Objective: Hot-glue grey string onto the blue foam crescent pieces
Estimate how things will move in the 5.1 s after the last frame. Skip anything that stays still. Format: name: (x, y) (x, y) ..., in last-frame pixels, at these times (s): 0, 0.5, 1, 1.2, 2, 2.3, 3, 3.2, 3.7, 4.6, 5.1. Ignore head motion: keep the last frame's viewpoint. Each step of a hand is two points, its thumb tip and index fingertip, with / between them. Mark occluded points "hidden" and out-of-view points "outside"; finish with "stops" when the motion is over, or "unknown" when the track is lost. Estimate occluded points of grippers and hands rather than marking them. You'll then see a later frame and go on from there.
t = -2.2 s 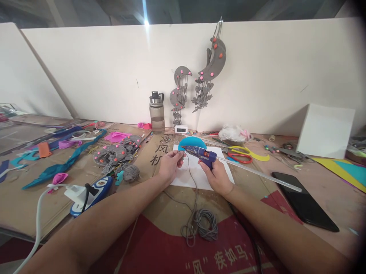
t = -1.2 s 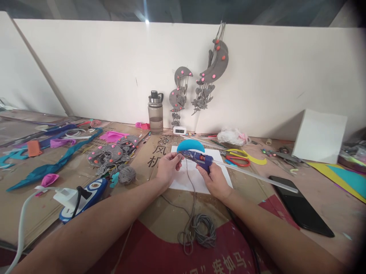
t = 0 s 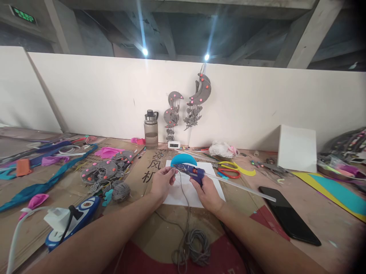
right hand: (193, 179)/(191, 176) (192, 179)/(191, 174) (192, 179)/(191, 175) (192, 179)/(190, 175) (192, 180)/(192, 177) (191, 180)/(191, 179) (192, 179)/(192, 178) (192, 180)/(192, 178) (192, 179)/(193, 177) (194, 174)/(194, 174) (198, 173)/(205, 177)

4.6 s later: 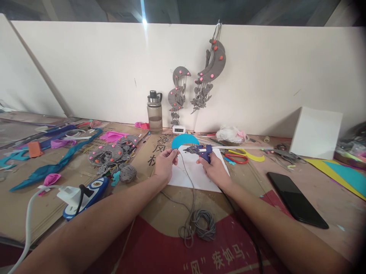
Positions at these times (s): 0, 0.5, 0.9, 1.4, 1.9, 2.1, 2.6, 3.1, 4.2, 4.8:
blue hot glue gun: (202, 151) (205, 153) (209, 156) stops
blue foam crescent: (185, 139) (190, 142) (194, 145) (200, 150) (201, 150) (202, 150) (201, 150) (201, 151) (183, 148) (183, 145)
left hand: (179, 150)/(178, 153) (183, 152)/(182, 155) (185, 154)/(185, 157) (190, 157)/(190, 160) (190, 157)/(190, 161) (191, 157)/(191, 162) (187, 158)/(186, 161) (187, 159)/(186, 162) (193, 159)/(190, 164) (191, 158)/(187, 160)
right hand: (201, 158)/(200, 158) (204, 158)/(211, 162) (190, 162)/(192, 157) (193, 156)/(193, 159) (195, 156)/(194, 160) (196, 156)/(193, 161) (194, 157)/(193, 162) (192, 159)/(192, 163) (195, 160)/(194, 161) (196, 159)/(196, 158)

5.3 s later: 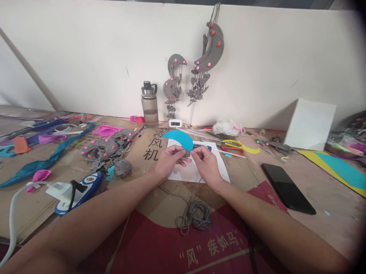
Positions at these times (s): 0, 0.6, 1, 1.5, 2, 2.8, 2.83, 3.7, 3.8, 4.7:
blue foam crescent: (180, 137) (179, 138) (180, 139) (180, 139) (185, 135) (198, 143) (198, 143) (197, 143) (197, 143) (201, 146)

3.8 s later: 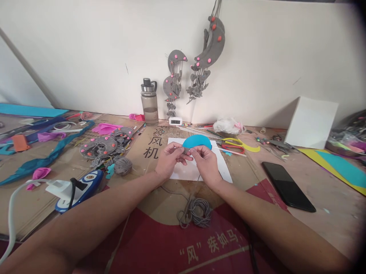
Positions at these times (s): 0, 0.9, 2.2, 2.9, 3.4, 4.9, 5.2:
blue hot glue gun: (205, 146) (205, 146) (205, 146) (205, 146) (205, 146) (195, 142) (194, 143)
blue foam crescent: (198, 141) (202, 144) (178, 137) (180, 137) (166, 132) (167, 130) (169, 129)
left hand: (186, 149)/(183, 149) (186, 148)/(183, 150) (188, 150)/(181, 151) (189, 150)/(185, 152) (178, 141)/(175, 145) stops
right hand: (192, 149)/(191, 152) (190, 151)/(190, 155) (191, 152)/(191, 153) (192, 149)/(192, 152) (188, 155)/(189, 161) (195, 152)/(194, 144) (194, 153)/(194, 147)

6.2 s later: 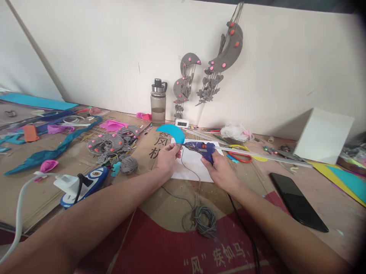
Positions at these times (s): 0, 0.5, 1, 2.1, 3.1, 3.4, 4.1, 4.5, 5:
blue hot glue gun: (204, 148) (208, 148) (215, 154) stops
blue foam crescent: (173, 132) (174, 132) (181, 134) (182, 134) (182, 136) (188, 133) (200, 140) stops
left hand: (181, 144)/(180, 148) (184, 144)/(182, 148) (187, 148)/(185, 149) (188, 149)/(188, 148) (186, 147)/(184, 150) (189, 148)/(186, 149) (189, 151)/(186, 150) (191, 151)/(188, 150) (189, 147)/(188, 149)
right hand: (203, 158)/(203, 153) (208, 155)/(211, 157) (189, 157)/(195, 148) (194, 147)/(194, 150) (191, 149)/(192, 152) (198, 146)/(197, 148) (192, 150)/(189, 151) (192, 151)/(192, 152) (192, 153)/(189, 153)

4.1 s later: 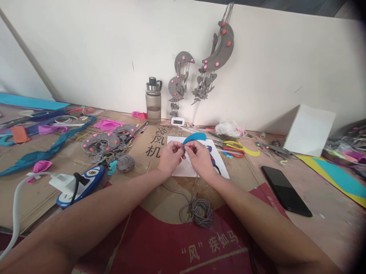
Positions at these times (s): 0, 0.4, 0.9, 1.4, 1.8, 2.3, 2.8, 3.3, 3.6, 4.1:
blue hot glue gun: (209, 149) (209, 149) (209, 149) (203, 152) (204, 142) (198, 133) (193, 139) (192, 139) (192, 139) (197, 138)
blue foam crescent: (196, 137) (197, 138) (194, 137) (185, 132) (185, 132) (179, 136) (182, 134) (181, 133) (180, 132) (179, 130)
left hand: (185, 148)/(182, 147) (187, 147)/(184, 147) (184, 144)/(184, 146) (177, 141)/(177, 142) (178, 141)/(177, 143) (177, 142)/(177, 143) (177, 142)/(177, 144) (176, 143)/(177, 144) (176, 141)/(176, 143) (173, 140)/(173, 142)
right hand: (187, 147)/(185, 148) (188, 147)/(188, 149) (188, 149)/(185, 150) (203, 147)/(211, 152) (206, 151)/(208, 150) (195, 145)/(194, 140) (193, 149)/(193, 143) (193, 150)/(194, 145) (194, 149)/(193, 144) (197, 147)/(197, 144)

